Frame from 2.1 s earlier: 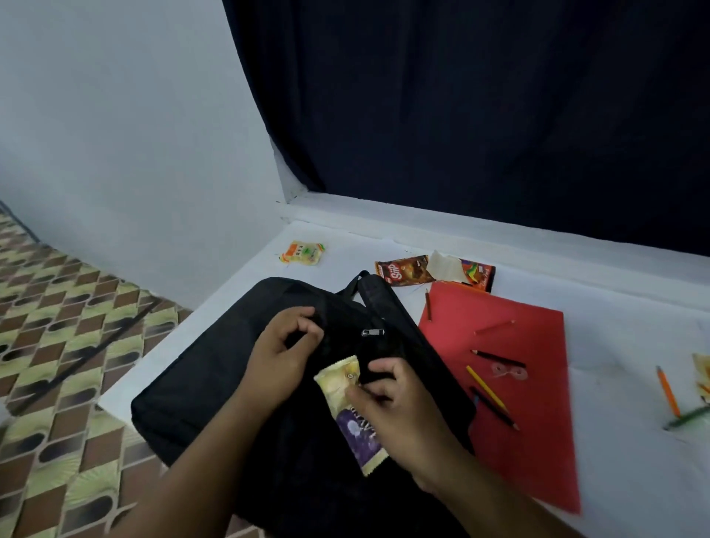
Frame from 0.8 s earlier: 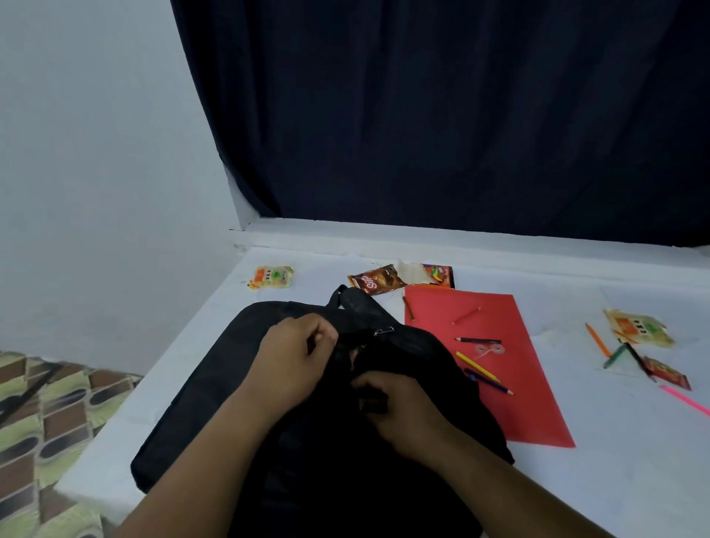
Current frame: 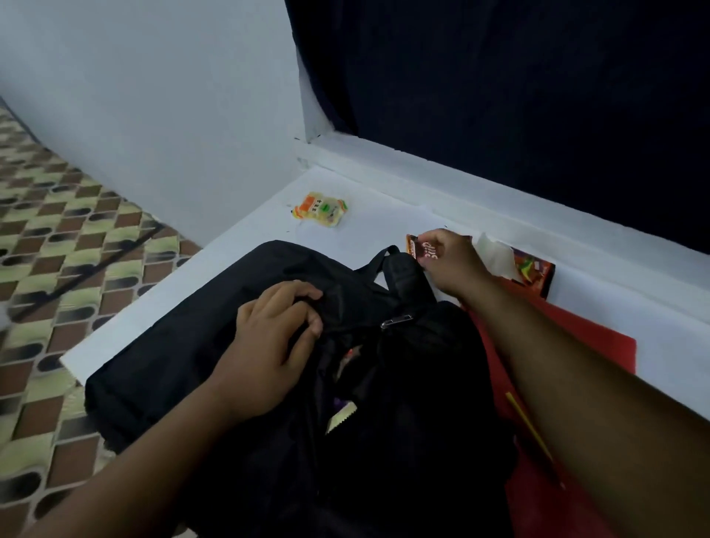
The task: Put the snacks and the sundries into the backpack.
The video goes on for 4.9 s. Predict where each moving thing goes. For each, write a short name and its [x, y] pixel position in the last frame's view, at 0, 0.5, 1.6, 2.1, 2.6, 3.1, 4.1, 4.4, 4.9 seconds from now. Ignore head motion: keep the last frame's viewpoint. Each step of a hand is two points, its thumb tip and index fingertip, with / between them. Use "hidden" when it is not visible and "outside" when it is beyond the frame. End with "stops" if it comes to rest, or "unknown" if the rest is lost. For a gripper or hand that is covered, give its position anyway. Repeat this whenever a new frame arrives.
black backpack: [311, 394] [320, 378] [281, 435] [258, 454] [274, 450] [305, 437] [269, 320] [262, 318] [282, 334]
brown snack packet: [430, 250] [420, 250] [390, 475] [342, 416] [340, 360] hidden hidden hidden hidden
yellow and orange snack pouch: [319, 209] [319, 209] [319, 209] [319, 209] [319, 209] [319, 209] [319, 209] [322, 220] [351, 197]
left hand: [313, 328]/[318, 336] [315, 325]/[319, 334] [320, 349]/[315, 365] [311, 322]/[307, 354] [306, 324]/[297, 353] [322, 354]/[322, 373] [248, 257]/[250, 256] [251, 259]/[252, 256] [254, 260]/[252, 258]
right hand: [423, 261]/[416, 244] [434, 259]/[422, 253] [390, 459]/[384, 411] [325, 400]/[321, 392] [341, 397]/[345, 369] [397, 383]/[381, 361] [310, 230]/[322, 203] [318, 225]/[327, 217] [356, 162]/[343, 176]

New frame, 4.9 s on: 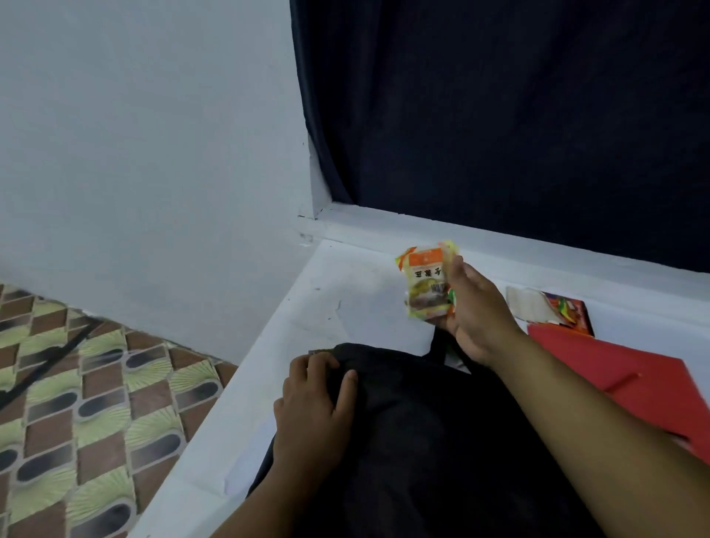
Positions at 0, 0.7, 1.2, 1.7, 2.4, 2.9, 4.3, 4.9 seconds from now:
black backpack: [416, 455] outside outside outside outside [450, 524] [440, 491] outside
yellow and orange snack pouch: [428, 282] [651, 499] outside hidden hidden hidden hidden hidden
purple and yellow cake packet: [319, 352] [319, 352] [319, 352] [319, 352] [319, 352] [319, 352] [301, 323] [464, 350]
left hand: [350, 373]/[343, 370] [529, 457]/[494, 448] outside outside [496, 509]/outside [295, 396]/[303, 407] [282, 312]/[271, 294] [385, 339]/[394, 332]
right hand: [449, 253]/[426, 265] [686, 491]/[672, 475] outside outside [625, 498]/[622, 490] [355, 389]/[360, 353] [355, 385]/[366, 344] [479, 388]/[469, 388]

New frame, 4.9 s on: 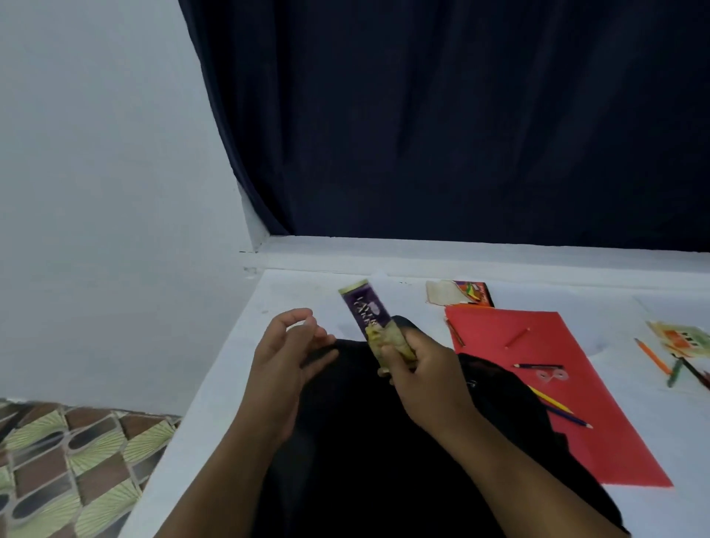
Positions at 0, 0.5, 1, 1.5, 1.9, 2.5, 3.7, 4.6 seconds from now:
black backpack: [416, 455] [411, 490] [442, 504] [429, 503] [417, 501] [417, 499] [525, 474] [525, 474]
purple and yellow cake packet: [377, 325] [556, 379] [517, 474] [454, 435] [441, 450] hidden hidden hidden
left hand: [310, 323]/[316, 317] [535, 481]/[481, 424] [458, 418]/[468, 437] [433, 423]/[445, 435] [432, 418]/[435, 427] [456, 429]/[456, 441] [701, 521]/[663, 492] [642, 464]/[662, 449]
right hand: [387, 347]/[380, 349] [558, 404]/[553, 392] [531, 464]/[524, 481] [465, 442]/[460, 435] [450, 415]/[444, 409] [487, 459]/[456, 422] outside outside

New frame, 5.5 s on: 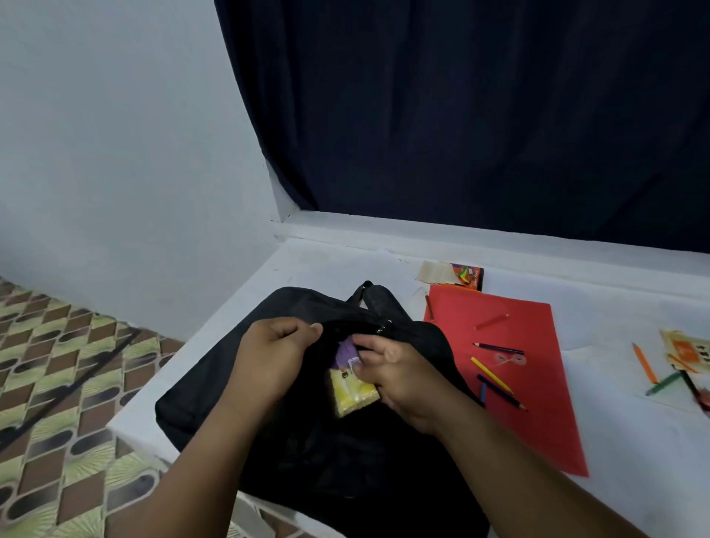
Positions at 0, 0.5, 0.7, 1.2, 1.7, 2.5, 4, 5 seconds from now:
black backpack: [322, 405] [324, 406] [328, 406] [298, 385] [298, 385] [298, 385] [317, 402] [478, 399]
purple and yellow cake packet: [352, 377] [341, 360] [347, 358] hidden hidden hidden hidden hidden
small red snack packet: outside outside outside outside outside [666, 374] [364, 387] [371, 396]
left hand: [320, 326]/[297, 359] [317, 323]/[298, 349] [328, 326]/[315, 352] [515, 392]/[518, 388] [580, 449]/[559, 427] [534, 399]/[552, 389] [348, 338]/[336, 358] [579, 430]/[558, 413]
right hand: [348, 372]/[346, 341] [345, 380]/[321, 366] [370, 378]/[347, 366] [575, 401]/[561, 391] outside [696, 373]/[676, 354] [377, 390]/[369, 379] [670, 405]/[659, 387]

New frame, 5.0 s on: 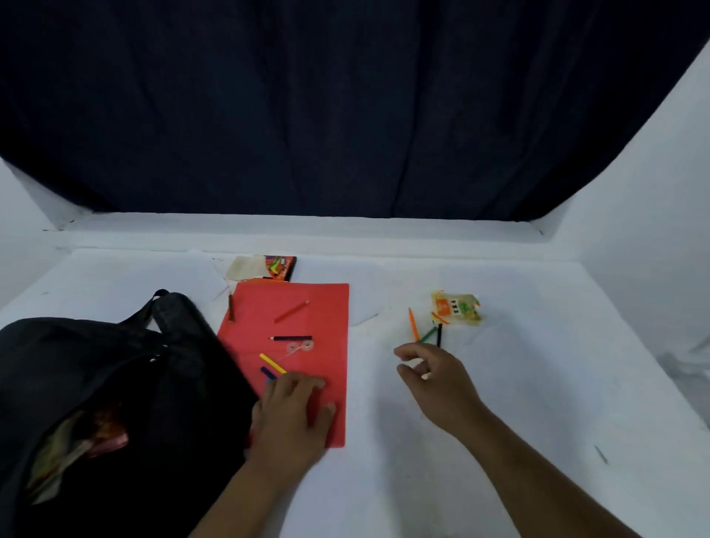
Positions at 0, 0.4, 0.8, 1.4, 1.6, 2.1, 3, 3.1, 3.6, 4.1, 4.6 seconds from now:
black backpack: [111, 422] [111, 422] [111, 422] [111, 422] [111, 422] [24, 477] [6, 490] [16, 482] [57, 468] [86, 461] [23, 416]
yellow and orange snack pouch: [456, 307] [456, 307] [448, 314] [410, 330] [373, 362] [198, 419] [102, 419] [77, 425] [67, 438] hidden hidden
left hand: [329, 407]/[324, 393] [336, 416]/[327, 400] [338, 414]/[328, 399] [323, 392]/[328, 389] [282, 381]/[294, 371] [55, 426]/[33, 413] outside outside outside outside/[38, 475] outside
right hand: [400, 364]/[393, 350] [453, 336]/[444, 308] [463, 329]/[452, 313] [426, 310]/[411, 313] [373, 358]/[366, 350] [203, 425]/[206, 391] [91, 421]/[88, 404] [60, 421]/[77, 400] [89, 414]/[81, 390] [187, 399]/[202, 377] [33, 310]/[52, 298]

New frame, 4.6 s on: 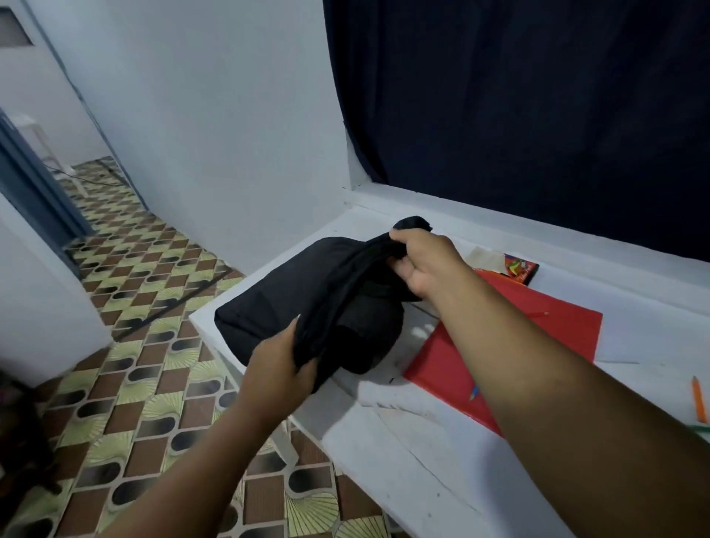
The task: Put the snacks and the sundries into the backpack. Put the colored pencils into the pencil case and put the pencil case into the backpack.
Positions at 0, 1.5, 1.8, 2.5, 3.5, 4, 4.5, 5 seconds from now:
black backpack: [322, 305] [338, 298] [340, 300] [356, 302] stops
colored pencil box: [508, 266] [508, 266] [508, 266] [508, 266] [524, 240] [521, 366] [596, 466] [656, 513]
left hand: [318, 350]/[314, 332] [337, 308]/[322, 294] [354, 337]/[338, 312] [467, 248]/[461, 252] [501, 231]/[498, 218] [493, 372]/[509, 326] [569, 473]/[567, 426] [624, 509]/[606, 460]
right hand: [385, 238]/[391, 233] [410, 349]/[398, 350] [443, 387]/[434, 375] [517, 310]/[519, 293] [535, 257]/[561, 243] [530, 401]/[550, 392] [636, 531]/[649, 533] outside

